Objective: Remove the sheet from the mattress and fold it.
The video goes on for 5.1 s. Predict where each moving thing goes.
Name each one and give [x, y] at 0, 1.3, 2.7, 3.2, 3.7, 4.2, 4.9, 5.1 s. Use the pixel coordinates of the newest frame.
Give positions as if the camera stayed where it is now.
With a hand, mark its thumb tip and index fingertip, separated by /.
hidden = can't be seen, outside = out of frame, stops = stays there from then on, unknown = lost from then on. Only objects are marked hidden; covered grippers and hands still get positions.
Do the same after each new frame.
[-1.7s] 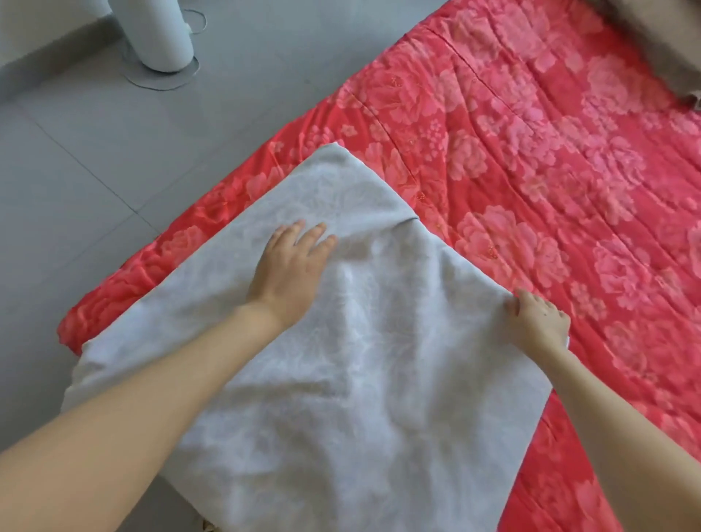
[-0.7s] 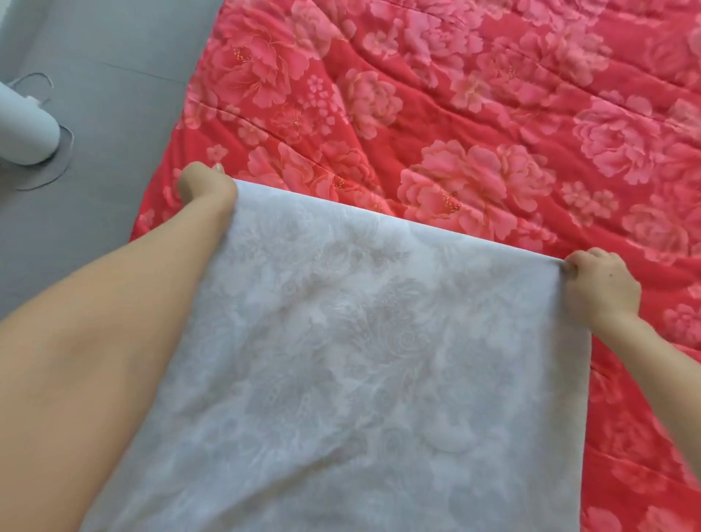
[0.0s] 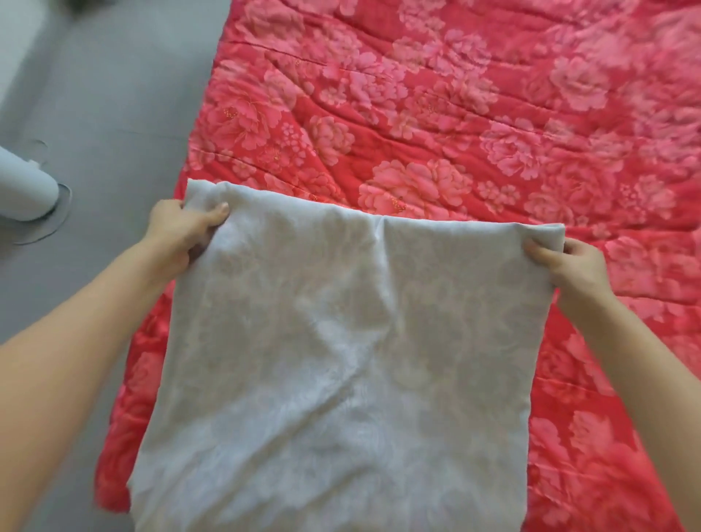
light grey patterned sheet: [350, 367] hidden [412, 358] [408, 342] [348, 344] [324, 348] [299, 386] [172, 405]

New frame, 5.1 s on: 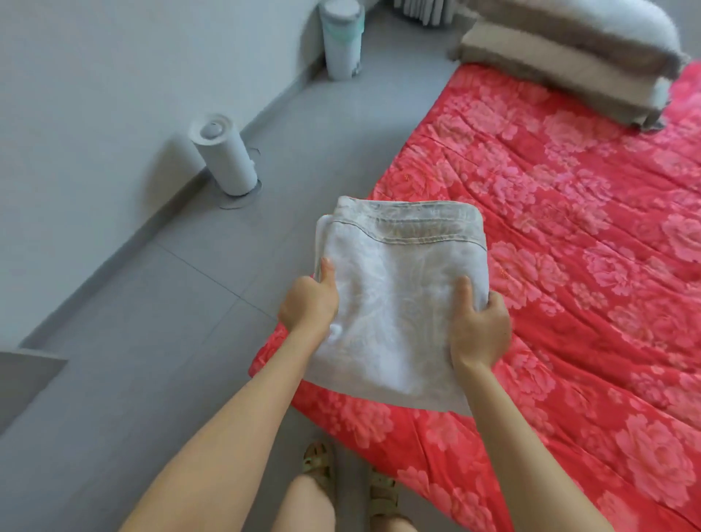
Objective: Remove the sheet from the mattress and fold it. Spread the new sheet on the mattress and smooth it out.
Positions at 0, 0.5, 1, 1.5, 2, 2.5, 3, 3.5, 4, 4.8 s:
light grey patterned sheet: [396, 305] [239, 156] [195, 34] outside outside outside outside outside outside outside
left hand: [327, 254]/[314, 289] [54, 38]/[77, 106] outside outside outside outside outside outside outside outside
right hand: [470, 277]/[471, 309] [204, 49]/[231, 101] outside outside outside outside outside outside outside outside

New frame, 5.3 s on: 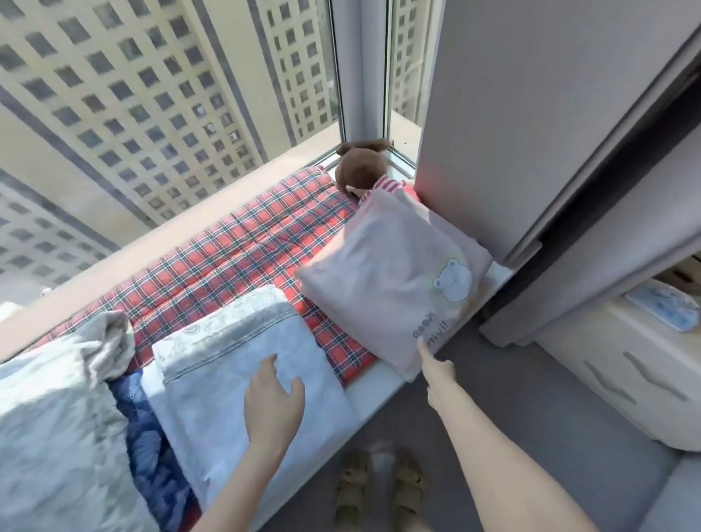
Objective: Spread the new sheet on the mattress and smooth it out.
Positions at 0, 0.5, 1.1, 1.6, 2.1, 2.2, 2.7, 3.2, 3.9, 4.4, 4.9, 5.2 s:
pink bear-print sheet: [394, 274] [405, 268] outside outside hidden hidden hidden hidden hidden outside outside hidden
left hand: [293, 377]/[272, 355] [341, 320]/[344, 308] outside outside unknown
right hand: [416, 333]/[445, 364] [428, 305]/[434, 322] outside unknown

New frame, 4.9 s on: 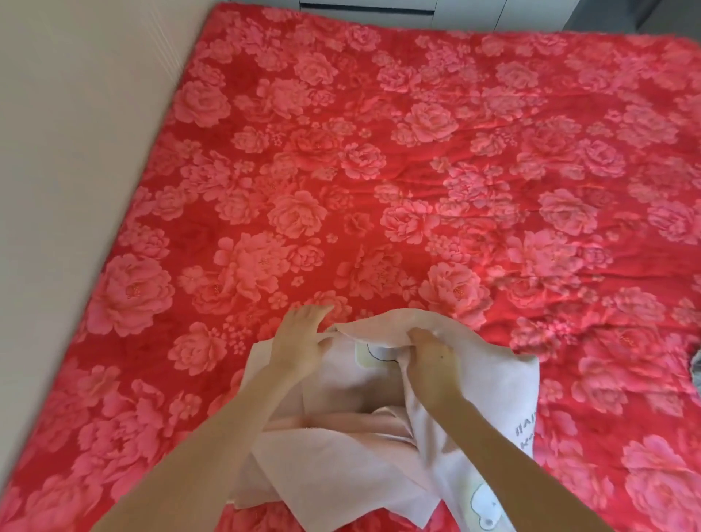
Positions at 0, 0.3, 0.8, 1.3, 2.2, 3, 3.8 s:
pink bear-print sheet: [383, 422] [439, 431] outside hidden outside hidden outside
left hand: [330, 335]/[332, 302] [391, 350]/[386, 338] [397, 202]/[373, 233] unknown
right hand: [411, 358]/[404, 354] [602, 284]/[570, 280] unknown

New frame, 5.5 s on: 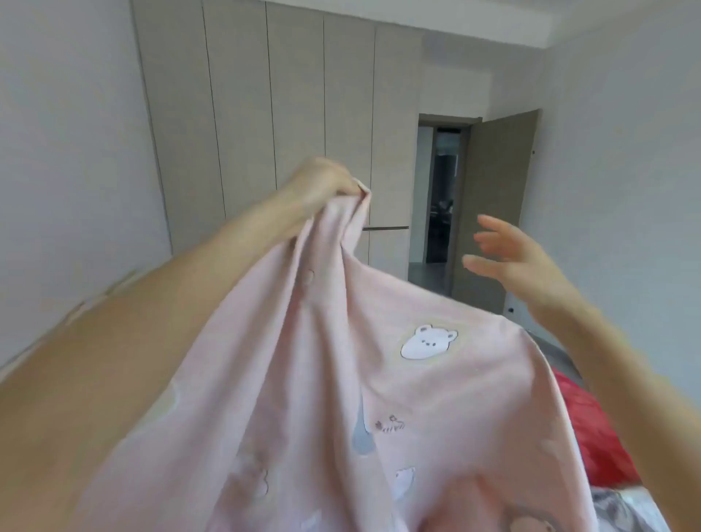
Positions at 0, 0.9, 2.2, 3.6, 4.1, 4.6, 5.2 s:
pink bear-print sheet: [350, 395] [365, 525] outside outside outside outside [328, 322]
left hand: [352, 192]/[347, 188] [273, 445]/[238, 463] [303, 365]/[304, 348] [182, 372]/[215, 383] unknown
right hand: [462, 261]/[474, 223] [458, 361]/[460, 368] [287, 424]/[296, 332] outside/[449, 517] unknown

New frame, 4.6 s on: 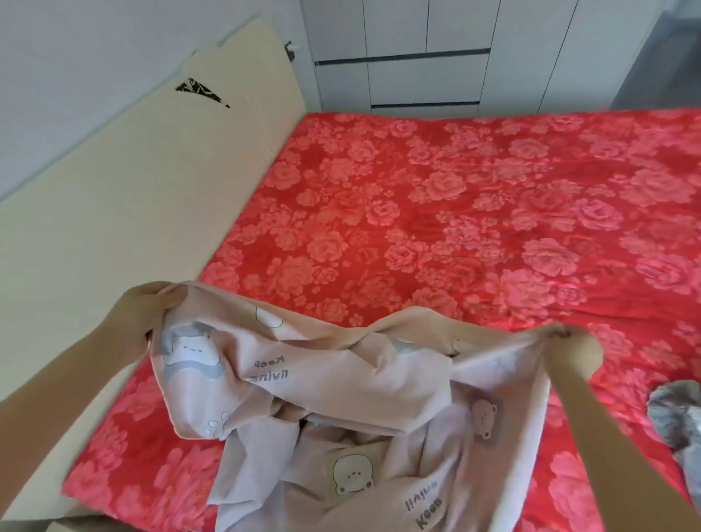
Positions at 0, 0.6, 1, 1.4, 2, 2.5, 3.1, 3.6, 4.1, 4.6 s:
pink bear-print sheet: [356, 411] [356, 67] [306, 181] [316, 272] [340, 288] [347, 294] [389, 261] [393, 279] [383, 238] [388, 129]
left hand: [184, 294]/[193, 295] outside [154, 216]/[156, 217] [288, 316]/[276, 321] [270, 331]/[276, 339] [305, 404]/[318, 387] [381, 235]/[362, 247] [403, 230]/[393, 191] [399, 131]/[389, 142] outside
right hand: [557, 332]/[551, 329] outside outside [343, 286]/[359, 259] [468, 244]/[476, 248] [396, 355]/[396, 331] [414, 327]/[420, 281] [474, 209]/[474, 230] [499, 171]/[498, 172] [425, 144]/[477, 124]

